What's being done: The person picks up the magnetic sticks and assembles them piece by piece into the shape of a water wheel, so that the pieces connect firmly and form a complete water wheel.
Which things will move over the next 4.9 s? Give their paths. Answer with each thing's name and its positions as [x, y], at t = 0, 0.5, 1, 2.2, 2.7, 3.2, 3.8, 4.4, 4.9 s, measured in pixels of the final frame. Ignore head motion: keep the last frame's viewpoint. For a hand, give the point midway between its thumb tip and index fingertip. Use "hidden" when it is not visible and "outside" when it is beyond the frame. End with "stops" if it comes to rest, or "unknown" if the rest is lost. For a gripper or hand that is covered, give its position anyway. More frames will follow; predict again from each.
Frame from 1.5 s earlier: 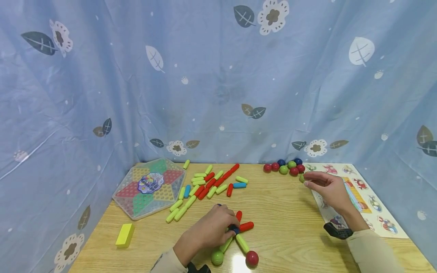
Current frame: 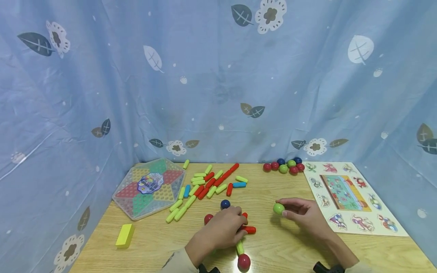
red magnetic ball: [244, 262] [243, 263] [241, 264] [220, 259] stops
green magnetic ball: [279, 209] [264, 229] [261, 233] [255, 256] stops
red magnetic ball: [294, 171] [294, 171] [294, 171] [294, 171] [294, 171] [292, 171] [286, 178] [268, 225] [263, 229]
right hand: [283, 209] [268, 228] [263, 234] [307, 177] [303, 167] [296, 168] [290, 179] [271, 224] [266, 229]

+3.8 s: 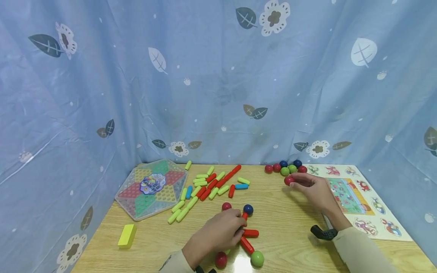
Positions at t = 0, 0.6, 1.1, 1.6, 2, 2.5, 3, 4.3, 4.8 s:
magnetic stick and ball wheel assembly: [238, 232] [240, 232] [240, 232] [241, 233] [245, 233] stops
red magnetic ball: [221, 260] [223, 261] [222, 259] [224, 260] [228, 262] stops
green magnetic ball: [257, 259] [259, 258] [258, 258] [260, 260] [264, 260] [269, 263] stops
red magnetic ball: [289, 180] [271, 228] [265, 231] [268, 233] [271, 233] [274, 235] stops
lime green magnetic stick: [182, 215] [182, 215] [182, 215] [182, 215] [182, 215] [182, 215] hidden hidden [221, 209]
left hand: [246, 234] [250, 236] [251, 234] [247, 237] [250, 237] [251, 238] [204, 226] [190, 213] [222, 203]
right hand: [293, 181] [274, 226] [268, 231] [268, 232] [271, 232] [271, 233] [270, 234] [270, 234] [268, 237]

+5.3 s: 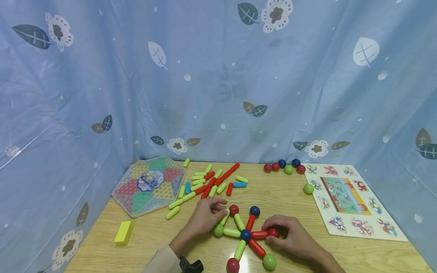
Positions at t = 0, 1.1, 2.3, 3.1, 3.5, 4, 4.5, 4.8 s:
magnetic stick and ball wheel assembly: [246, 235] [251, 232] [258, 235] [257, 235] [259, 237] [259, 237] [253, 230] [255, 231]
red magnetic ball: [233, 265] [257, 267] [275, 267] [275, 267] [280, 268] [282, 267] [280, 249] [284, 238]
green magnetic ball: [270, 262] [280, 239] [283, 229] [283, 230] [283, 228] [282, 228] [270, 213] [265, 210]
red magnetic ball: [272, 234] [269, 216] [266, 212] [266, 212] [264, 212] [262, 212] [249, 204] [244, 206]
lime green magnetic stick: [225, 218] [227, 232] [234, 243] [235, 243] [237, 250] [238, 252] [239, 251] [247, 258]
lime green magnetic stick: [173, 212] [173, 212] [175, 211] [230, 212] [234, 220] [237, 224] [230, 226] [231, 233]
left hand: [229, 209] [233, 218] [177, 215] [232, 209] [238, 218] [241, 218] [238, 216] [235, 220]
right hand: [266, 236] [268, 237] [272, 232] [273, 233] [272, 232] [272, 231] [272, 229] [271, 237]

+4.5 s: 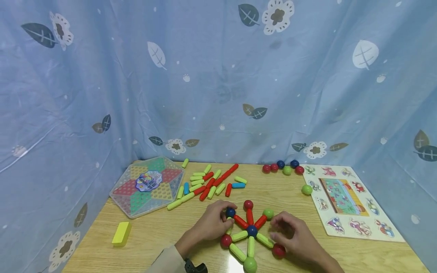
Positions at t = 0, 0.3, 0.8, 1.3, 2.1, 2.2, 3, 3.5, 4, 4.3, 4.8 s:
magnetic stick and ball wheel assembly: [252, 231] [253, 232] [258, 234] [258, 234] [257, 234] [258, 234] [258, 234] [259, 237] [259, 237] [257, 237] [256, 233]
red magnetic ball: [279, 250] [283, 239] [284, 234] [284, 233] [284, 233] [284, 232] [284, 232] [284, 232] [284, 231] [277, 222] [273, 217]
green magnetic ball: [268, 214] [263, 211] [259, 209] [260, 209] [260, 209] [260, 208] [259, 208] [259, 211] [259, 211] [250, 210] [247, 208]
red magnetic ball: [248, 205] [243, 207] [240, 212] [240, 212] [240, 212] [240, 212] [240, 212] [241, 214] [241, 213] [234, 217] [232, 217]
lime green magnetic stick: [238, 253] [246, 259] [259, 264] [259, 264] [259, 264] [259, 264] [260, 265] [266, 268] [266, 269] [270, 266] [272, 260]
lime green magnetic stick: [229, 227] [229, 234] [236, 244] [236, 244] [236, 244] [235, 244] [237, 246] [240, 254] [240, 254] [242, 258] [245, 258]
lime green magnetic stick: [174, 205] [174, 205] [176, 204] [178, 203] [223, 207] [227, 212] [233, 215] [236, 223] [237, 225] [232, 233] [232, 233]
left hand: [237, 217] [234, 220] [185, 204] [183, 211] [225, 203] [230, 206] [233, 210] [239, 216] [242, 217] [238, 218] [238, 218]

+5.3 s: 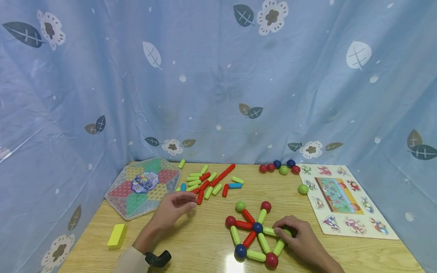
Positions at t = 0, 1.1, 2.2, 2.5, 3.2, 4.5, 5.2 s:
red magnetic ball: [266, 206] [265, 206] [262, 207] [261, 207] [254, 203] [240, 207] [240, 206]
green magnetic ball: [240, 206] [240, 207] [242, 206] [242, 207] [236, 206] [231, 224] [231, 224]
red magnetic ball: [230, 221] [230, 221] [230, 230] [231, 231] [228, 232] [244, 253] [244, 253]
lime green magnetic stick: [279, 247] [279, 247] [280, 247] [280, 247] [278, 237] [275, 216] [275, 216]
lime green magnetic stick: [256, 256] [256, 256] [261, 260] [261, 261] [261, 255] [281, 245] [281, 244]
lime green magnetic stick: [235, 235] [235, 236] [237, 243] [237, 243] [235, 244] [261, 255] [260, 255]
lime green magnetic stick: hidden [199, 200] [238, 215] [237, 216] [233, 216] [238, 238] [238, 238]
lime green magnetic stick: [178, 190] [178, 190] [178, 190] [178, 190] [178, 190] [178, 190] [174, 213]
blue magnetic stick: [183, 187] [183, 187] [183, 187] [183, 187] [183, 187] [183, 187] [176, 200]
left hand: [197, 203] [202, 201] [241, 210] [241, 210] [238, 209] [182, 204] [175, 208]

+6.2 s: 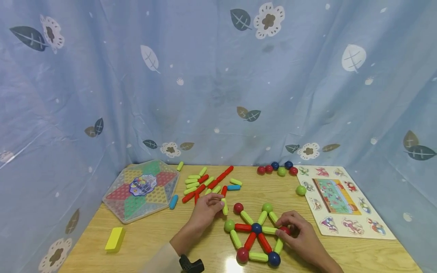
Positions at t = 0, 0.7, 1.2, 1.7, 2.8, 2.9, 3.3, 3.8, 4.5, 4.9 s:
red magnetic ball: [238, 209] [241, 209] [240, 210] [235, 213] [228, 230] stops
green magnetic ball: [229, 226] [230, 232] [230, 234] [230, 241] [240, 261] [240, 261] [239, 261] [239, 260] [241, 262] [242, 264]
red magnetic ball: [242, 255] [247, 261] [247, 263] [254, 265] [272, 267] stops
lime green magnetic stick: [274, 218] [273, 219] [271, 219] [269, 216] [255, 212] stops
lime green magnetic stick: [279, 246] [280, 248] [281, 248] [280, 240] [274, 224] stops
lime green magnetic stick: [258, 257] [262, 261] [263, 262] [268, 260] [278, 253] stops
lime green magnetic stick: [236, 240] [237, 246] [238, 247] [241, 253] [256, 264] stops
lime green magnetic stick: [225, 206] [234, 218] [236, 219] [233, 225] [234, 244] [234, 244] [234, 244] [233, 244] [234, 245] [235, 247]
red magnetic stick: [197, 199] [197, 199] [197, 199] [197, 199] [197, 199] [197, 199] [197, 199] [196, 201] [234, 215] [235, 219]
left hand: [225, 202] [237, 209] [241, 213] [239, 217] [208, 216] [201, 210] [198, 199] [196, 204] [237, 213] [239, 215]
right hand: [278, 230] [277, 230] [277, 230] [278, 221] [276, 226] stops

